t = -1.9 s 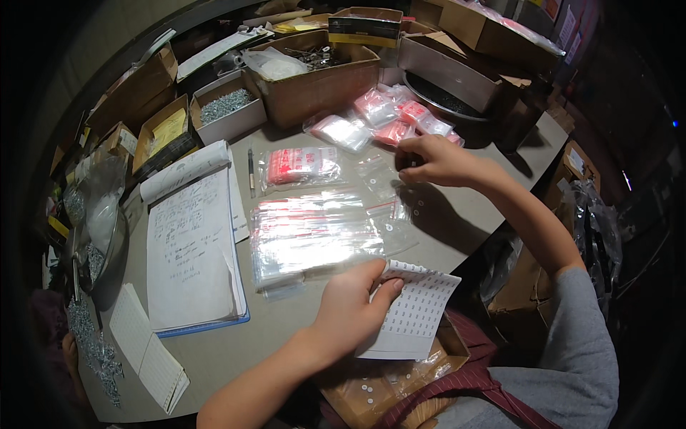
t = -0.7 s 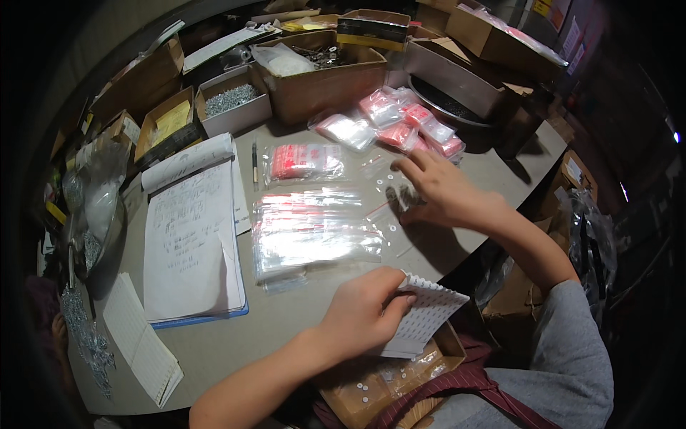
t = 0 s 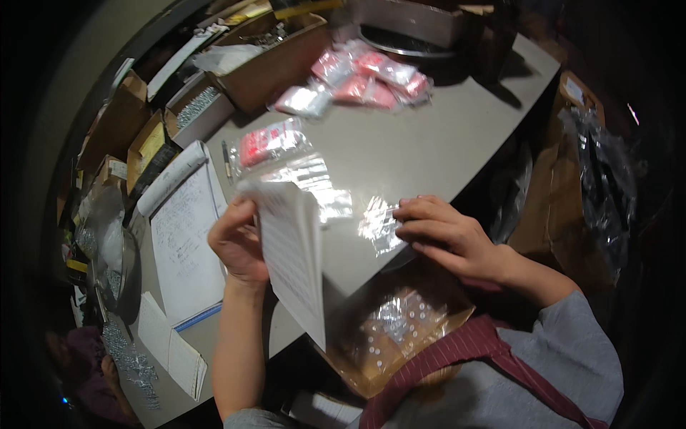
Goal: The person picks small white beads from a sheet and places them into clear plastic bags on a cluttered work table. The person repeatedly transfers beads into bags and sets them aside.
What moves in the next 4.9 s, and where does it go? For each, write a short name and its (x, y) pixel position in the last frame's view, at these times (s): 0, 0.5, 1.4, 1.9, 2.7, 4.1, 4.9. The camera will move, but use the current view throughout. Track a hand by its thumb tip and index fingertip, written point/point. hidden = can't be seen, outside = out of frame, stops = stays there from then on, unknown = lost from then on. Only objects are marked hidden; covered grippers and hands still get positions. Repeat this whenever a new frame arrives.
white sheet of round stickers: (294, 257) (372, 271) (385, 263) (413, 260) (408, 259) hidden (417, 290)
small clear zip bag: hidden hidden hidden hidden (358, 203) (374, 224) (367, 217)
left hand: (244, 195)/(263, 191) (341, 248)/(343, 241) (357, 239)/(348, 246) (387, 274)/(392, 262) (380, 276)/(383, 262) (392, 311)/(393, 299) (398, 306)/(392, 301)
right hand: (427, 247)/(406, 232) (455, 251)/(439, 250) (412, 227)/(400, 211) (340, 177)/(336, 169) (343, 184)/(348, 182) (370, 199)/(374, 198) (373, 201)/(373, 203)

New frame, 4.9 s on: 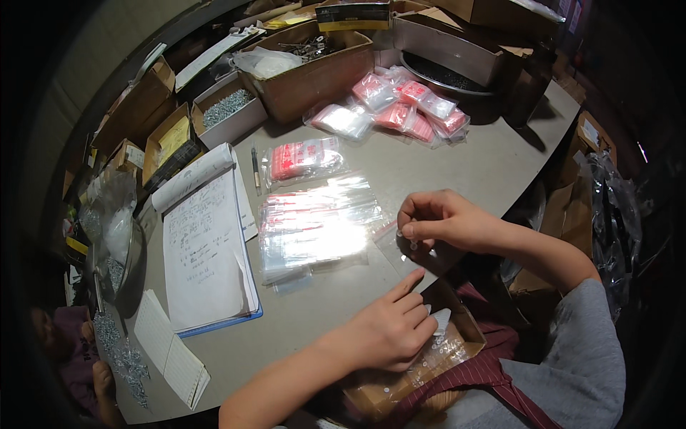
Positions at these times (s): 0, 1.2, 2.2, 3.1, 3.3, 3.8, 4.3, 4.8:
white sheet of round stickers: (439, 323) (446, 320) (447, 317) (428, 334) (440, 310) (438, 304) (441, 299) (446, 294)
left hand: (419, 337)/(414, 332) (431, 331)/(428, 326) (427, 333)/(421, 326) (426, 311)/(416, 308) (416, 307)/(422, 295) (408, 308)/(425, 295) (406, 303)/(422, 283) (415, 305)/(424, 289)
right hand: (408, 234)/(406, 236) (414, 198)/(406, 173) (392, 174)/(369, 156) (459, 276)/(450, 259) (470, 275)/(459, 258) (461, 288)/(453, 272) (474, 276)/(462, 273) (455, 256)/(457, 246)

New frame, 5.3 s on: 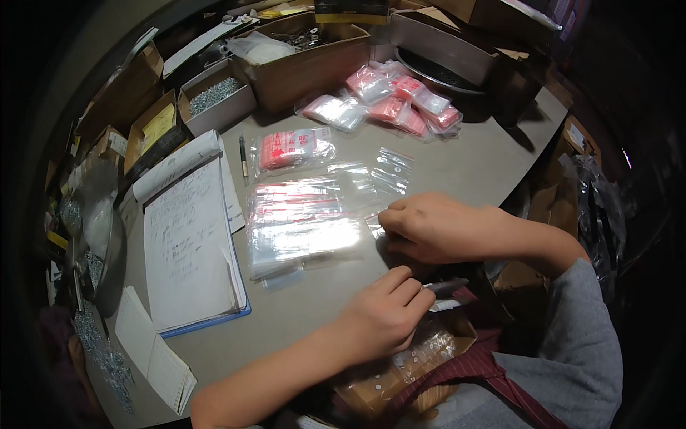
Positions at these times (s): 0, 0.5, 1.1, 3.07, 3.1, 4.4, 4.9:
white sheet of round stickers: (445, 294) (446, 293) (449, 293) (448, 297) (450, 300) (433, 330) (445, 316)
small clear zip bag: (381, 228) (396, 233) (396, 233) (396, 233) (396, 233) hidden hidden
small clear zip bag: (391, 172) (396, 178) (396, 169) (412, 183) (415, 187) hidden hidden
small clear zip bag: (353, 182) (353, 182) (353, 182) (385, 195) (389, 198) hidden hidden
left hand: (411, 315)/(419, 302) (414, 314)/(422, 299) (419, 314)/(426, 299) (419, 315)/(430, 302) (419, 317)/(431, 304) (420, 300)/(406, 306) (425, 318)/(428, 307)
right hand: (396, 246)/(398, 230) (391, 168)/(386, 159) (400, 148)/(391, 133) (405, 194)/(391, 165) (408, 199)/(395, 171) (448, 288)/(439, 270) (331, 207)/(315, 196)

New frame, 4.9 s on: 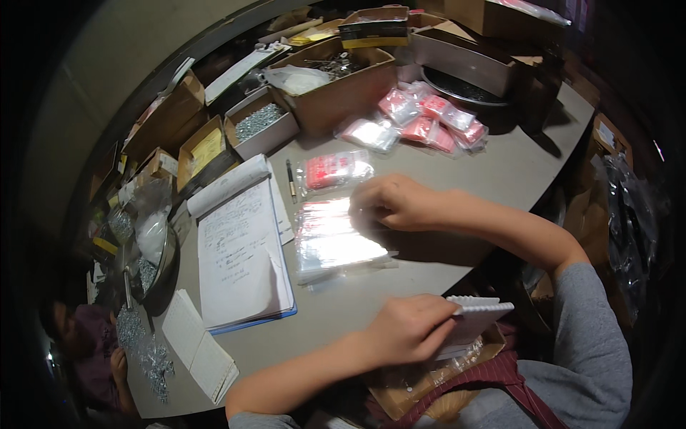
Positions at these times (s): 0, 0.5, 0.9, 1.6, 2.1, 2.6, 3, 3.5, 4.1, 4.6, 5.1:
white sheet of round stickers: (469, 320) (388, 318) (418, 342) (424, 340) (427, 331) (426, 331) (448, 317) (450, 316) (451, 312) (445, 319) (443, 321)
small clear zip bag: hidden hidden hidden (407, 203) (407, 203) (407, 203) (407, 203) (407, 203) (430, 182) (430, 186) (431, 189)
small clear zip bag: hidden hidden hidden (399, 222) (399, 222) (399, 222) (399, 222) (399, 222) (425, 208) (420, 241) (421, 243)
left hand: (452, 321)/(454, 311) (388, 282)/(387, 283) (418, 314)/(415, 306) (421, 316)/(411, 310) (420, 301)/(411, 299) (423, 302)/(412, 299) (432, 321)/(432, 312) (428, 333)/(428, 325) (430, 330)/(435, 315) (429, 336)/(427, 326) (413, 344)/(421, 328)
right hand: (371, 222)/(356, 212) (380, 236)/(359, 217) (398, 245)/(367, 230) (457, 266)/(440, 254) (445, 292)/(439, 277) (450, 298)/(439, 287) (427, 249)/(424, 244) (415, 268)/(420, 256) (467, 202)/(448, 168) (460, 272)/(436, 273) (460, 242)/(413, 230)

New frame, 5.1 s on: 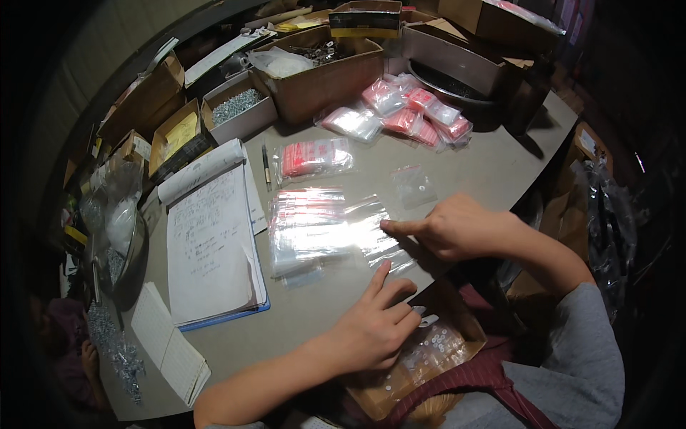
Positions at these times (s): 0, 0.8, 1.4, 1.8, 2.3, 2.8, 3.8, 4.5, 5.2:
small clear zip bag: (402, 236) (416, 225) (415, 221) (416, 211) hidden hidden (423, 207) stops
small clear zip bag: (368, 216) (368, 216) (368, 216) (368, 216) (377, 196) (376, 201) (371, 197) stops
left hand: (393, 341)/(402, 324) (402, 332)/(412, 318) (405, 333)/(408, 319) (405, 334)/(408, 321) (403, 334)/(407, 321) (405, 335)/(409, 322) (408, 320)/(409, 312) (401, 323)/(417, 308) (396, 311)/(404, 300)
right hand: (441, 236)/(393, 222) (429, 225)/(407, 208) (409, 227)/(410, 213) (423, 204)/(425, 187) (413, 193)/(395, 184) (393, 196)/(368, 185) (445, 314)/(429, 296) (429, 306)/(426, 287) (441, 243)/(437, 233)

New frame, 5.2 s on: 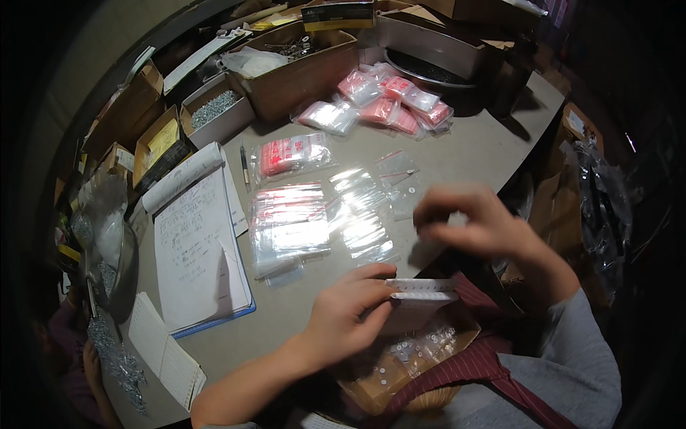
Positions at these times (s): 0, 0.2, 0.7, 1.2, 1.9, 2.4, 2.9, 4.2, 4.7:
white sheet of round stickers: (418, 300) (429, 296) (428, 297) (428, 297) (429, 300) (428, 301) (427, 299) (407, 336) (397, 333)
small clear zip bag: (405, 196) (419, 195) hidden hidden hidden hidden hidden (425, 247) hidden
left hand: (385, 305)/(392, 293) (393, 310)/(407, 296) (397, 312)/(408, 298) (400, 315)/(405, 301) (398, 316)/(410, 301) (398, 317)/(410, 302) (398, 316)/(408, 304) (381, 330)/(375, 323) (370, 331)/(362, 323)
right hand: (428, 233)/(423, 222) (415, 197)/(418, 190) (385, 187)/(381, 175) (358, 181)/(363, 166) (396, 188)/(393, 179) (402, 177)/(384, 163) (403, 180)/(363, 168) (454, 264)/(425, 246) (440, 315)/(414, 303)

